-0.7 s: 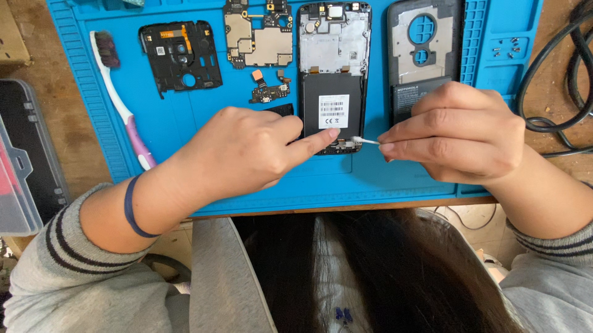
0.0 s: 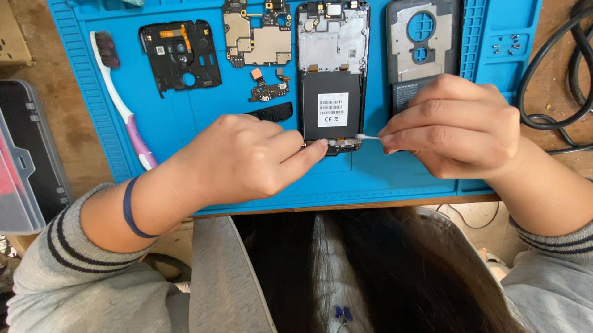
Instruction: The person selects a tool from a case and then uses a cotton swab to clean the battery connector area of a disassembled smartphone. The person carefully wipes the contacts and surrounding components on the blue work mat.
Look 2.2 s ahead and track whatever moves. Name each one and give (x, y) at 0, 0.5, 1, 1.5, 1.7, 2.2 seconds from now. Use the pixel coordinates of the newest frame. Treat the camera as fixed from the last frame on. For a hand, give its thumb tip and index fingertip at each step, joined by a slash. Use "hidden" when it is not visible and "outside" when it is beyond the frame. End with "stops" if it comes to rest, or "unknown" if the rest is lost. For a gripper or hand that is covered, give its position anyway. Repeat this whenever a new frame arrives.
white cotton swab: (372, 138) (372, 137) (371, 137) (362, 147) (362, 141) (346, 149)
left hand: (299, 143)/(317, 143) (292, 137)/(326, 132) (287, 137)/(334, 139) (292, 139)/(328, 133) (285, 141)/(326, 130) (285, 140)/(327, 129)
right hand: (405, 131)/(385, 140) (402, 130)/(385, 140) (400, 133)/(384, 140) (386, 146)/(375, 146) (383, 142)/(382, 145) (376, 168)/(366, 158)

